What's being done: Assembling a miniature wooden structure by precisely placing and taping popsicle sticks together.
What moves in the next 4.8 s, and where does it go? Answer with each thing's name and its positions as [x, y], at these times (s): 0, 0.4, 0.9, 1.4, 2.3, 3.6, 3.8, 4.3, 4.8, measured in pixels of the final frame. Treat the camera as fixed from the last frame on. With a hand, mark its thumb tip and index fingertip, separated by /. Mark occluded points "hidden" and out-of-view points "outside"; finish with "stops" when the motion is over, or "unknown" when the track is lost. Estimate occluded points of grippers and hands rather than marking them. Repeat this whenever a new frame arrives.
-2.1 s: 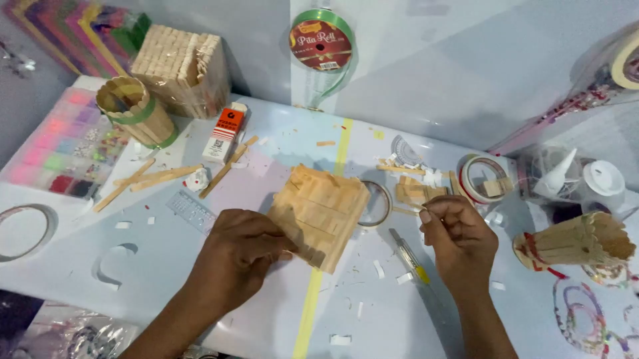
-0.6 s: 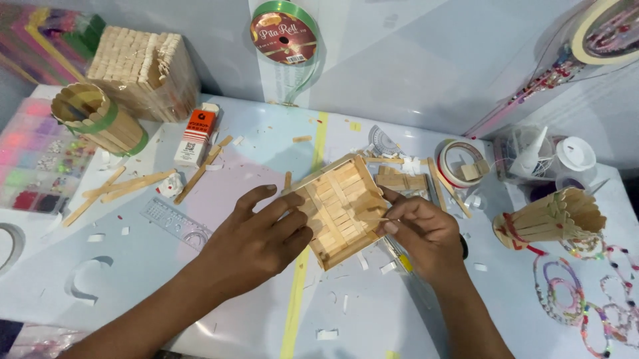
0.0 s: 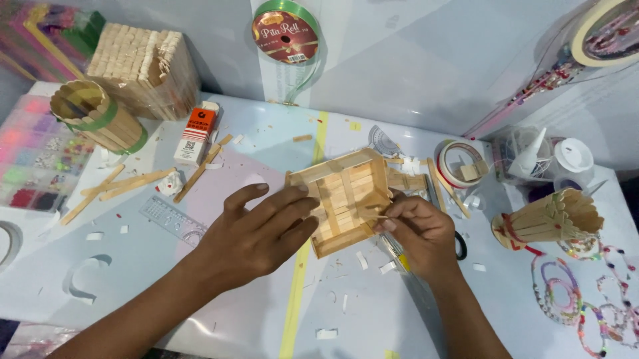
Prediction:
short popsicle stick piece: [374, 216] [381, 216] [376, 211] [372, 212] [380, 204] [372, 200] [374, 199] [384, 191] [390, 190]
left hand: [301, 211]/[306, 225] [301, 207]/[312, 214] [296, 202]/[301, 176] [300, 212]/[298, 176] [298, 206]/[290, 169] [297, 210]/[300, 171] [307, 230]/[303, 171] [306, 229]/[303, 173] [310, 236]/[309, 183]
right hand: [384, 222]/[386, 220] [394, 222]/[397, 218] [392, 215]/[390, 212] [387, 216]/[386, 217] [394, 208]/[393, 203] [386, 205]/[386, 202] [390, 205]/[389, 201] [393, 202]/[394, 196] [403, 199]/[402, 196]

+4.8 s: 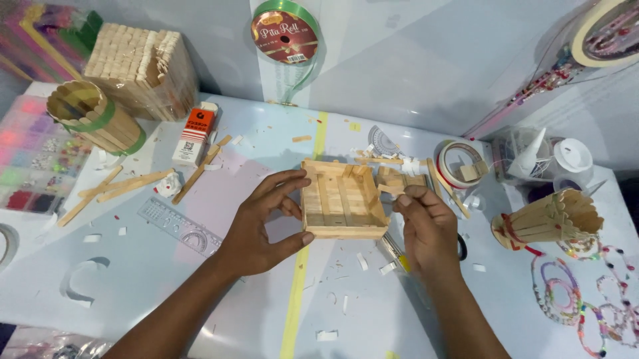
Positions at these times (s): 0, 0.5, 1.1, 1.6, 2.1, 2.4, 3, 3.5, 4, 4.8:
square popsicle-stick tray with red trim: [342, 199] [338, 199] [333, 194] [333, 191] [304, 170] [291, 148] [263, 142] [232, 133] [228, 134] [269, 172]
short popsicle stick piece: [390, 189] [380, 209] [359, 231] [376, 218] [400, 208] [398, 208] [325, 218] [278, 221] [262, 222] [323, 242]
left hand: [311, 237]/[309, 183] [305, 234]/[307, 182] [304, 228]/[301, 177] [300, 225]/[297, 173] [264, 186]/[272, 157] [232, 169]/[251, 169] [190, 161]/[230, 150] [208, 157]/[233, 147] [214, 156]/[240, 149] [189, 159]/[215, 140]
right hand: [404, 199]/[403, 196] [394, 215]/[396, 216] [372, 239]/[372, 241] [389, 223]/[392, 225] [414, 214]/[416, 218] [409, 214]/[412, 218] [336, 221]/[343, 220] [293, 228]/[296, 226] [280, 228]/[281, 228] [318, 238]/[318, 235]

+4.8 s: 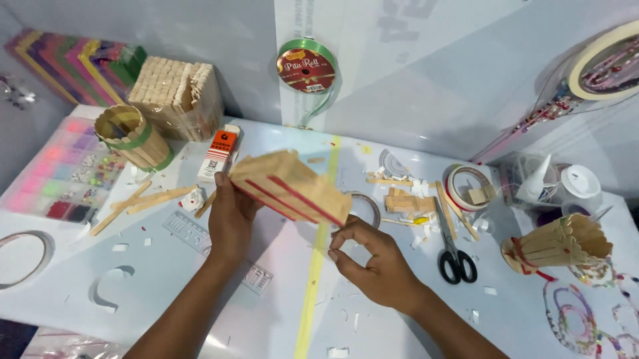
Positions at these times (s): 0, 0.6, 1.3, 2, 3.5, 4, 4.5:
square popsicle-stick tray with red trim: [289, 189] [290, 236] [282, 249] stops
short popsicle stick piece: [338, 255] [371, 269] [299, 251] [295, 253] stops
left hand: [218, 176]/[240, 160] [245, 204]/[282, 194] [258, 217]/[285, 214] [248, 221]/[287, 215] [241, 228]/[290, 216] stops
right hand: [333, 253]/[333, 249] [386, 269]/[391, 279] [313, 251]/[314, 254] [309, 254]/[309, 254] stops

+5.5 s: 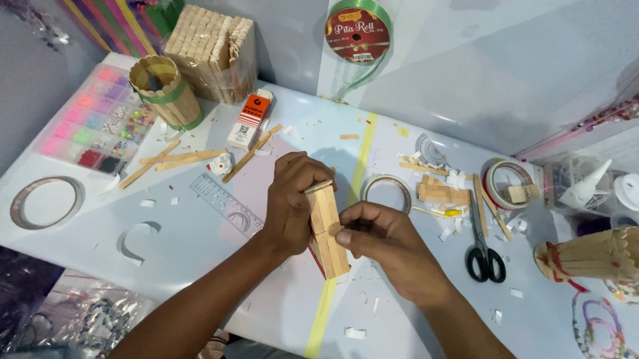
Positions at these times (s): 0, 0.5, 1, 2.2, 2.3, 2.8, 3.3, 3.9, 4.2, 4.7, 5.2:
square popsicle-stick tray with red trim: [326, 230] [330, 235] [329, 233] [346, 223] [348, 220] [351, 217] [348, 200] [400, 181] [394, 182] [390, 184] [403, 200]
short popsicle stick piece: [329, 232] [335, 238] [330, 236] [362, 220] [365, 216] [367, 214] hidden hidden hidden hidden hidden
left hand: [295, 198]/[332, 192] [300, 207]/[335, 199] [293, 203]/[332, 193] [351, 234]/[360, 166] [354, 233]/[359, 167] [349, 232]/[357, 161] [308, 192]/[314, 121] [341, 201]/[342, 163] [349, 213]/[342, 165] [350, 218]/[342, 171] [355, 222]/[354, 181]
right hand: [339, 237]/[339, 227] [320, 246]/[314, 239] [330, 241]/[331, 243] [352, 224]/[341, 227] [354, 222]/[360, 237] [358, 221]/[354, 229] [387, 214]/[372, 216] [439, 194]/[427, 166] [433, 185]/[420, 163] [434, 185]/[416, 165] [444, 180]/[421, 152]

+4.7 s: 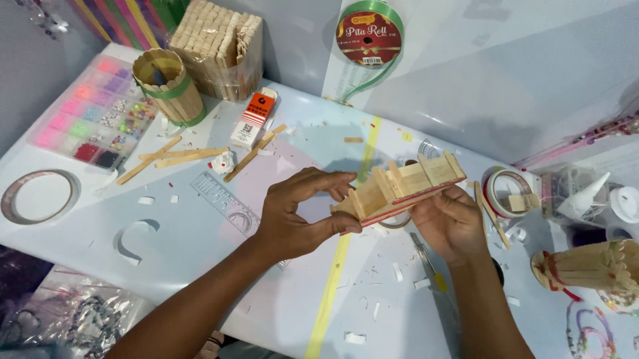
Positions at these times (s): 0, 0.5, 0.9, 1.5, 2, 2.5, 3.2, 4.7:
square popsicle-stick tray with red trim: [398, 191] [412, 209] [412, 213] [412, 213] [379, 194] [374, 194] [371, 193] [374, 200]
short popsicle stick piece: hidden hidden hidden hidden [429, 218] [424, 220] [420, 217] [382, 218]
left hand: [359, 226]/[354, 177] [364, 229]/[366, 188] [361, 228]/[365, 195] [356, 220]/[360, 194] [335, 184]/[339, 166] [341, 189]/[344, 163] [337, 188]/[339, 162] [371, 230]/[375, 208]
right hand: [439, 193]/[422, 173] [452, 189]/[430, 160] [454, 197]/[439, 166] [452, 198]/[442, 179] [433, 213]/[426, 204] [428, 212]/[421, 205] [424, 211]/[419, 205] [387, 212]/[382, 207]

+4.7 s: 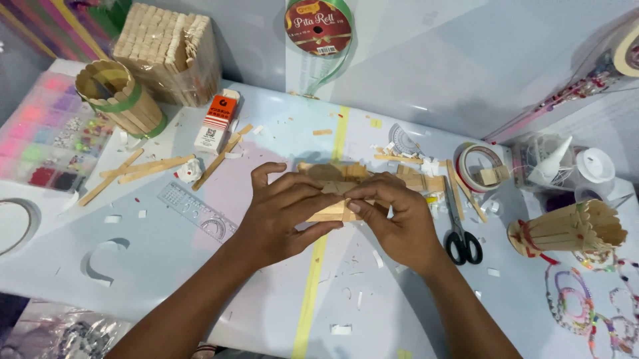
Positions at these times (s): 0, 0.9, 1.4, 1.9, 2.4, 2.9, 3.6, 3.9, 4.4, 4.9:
square popsicle-stick tray with red trim: [337, 191] [337, 187] [336, 186] [336, 190] [336, 187] [335, 183] [334, 184] [335, 186] [334, 181] [331, 180]
short popsicle stick piece: [347, 209] [348, 207] [346, 205] [339, 212] [337, 213] [336, 211] [335, 212] [335, 215] [335, 211] [334, 208]
left hand: [339, 222]/[339, 200] [309, 213]/[290, 135] [308, 203]/[320, 174] [330, 211]/[320, 215] [331, 210]/[323, 214] [331, 208]/[325, 211] [330, 209]/[326, 212] [327, 215]/[325, 215] [326, 212]/[325, 209] [325, 210]/[322, 209]
right hand: [352, 203]/[347, 198] [353, 199]/[346, 194] [357, 203]/[351, 178] [350, 206]/[343, 193] [344, 207]/[339, 206] [343, 208]/[340, 205] [343, 209]/[339, 207] [341, 210]/[339, 208] [340, 210]/[335, 209] [340, 216]/[337, 213]

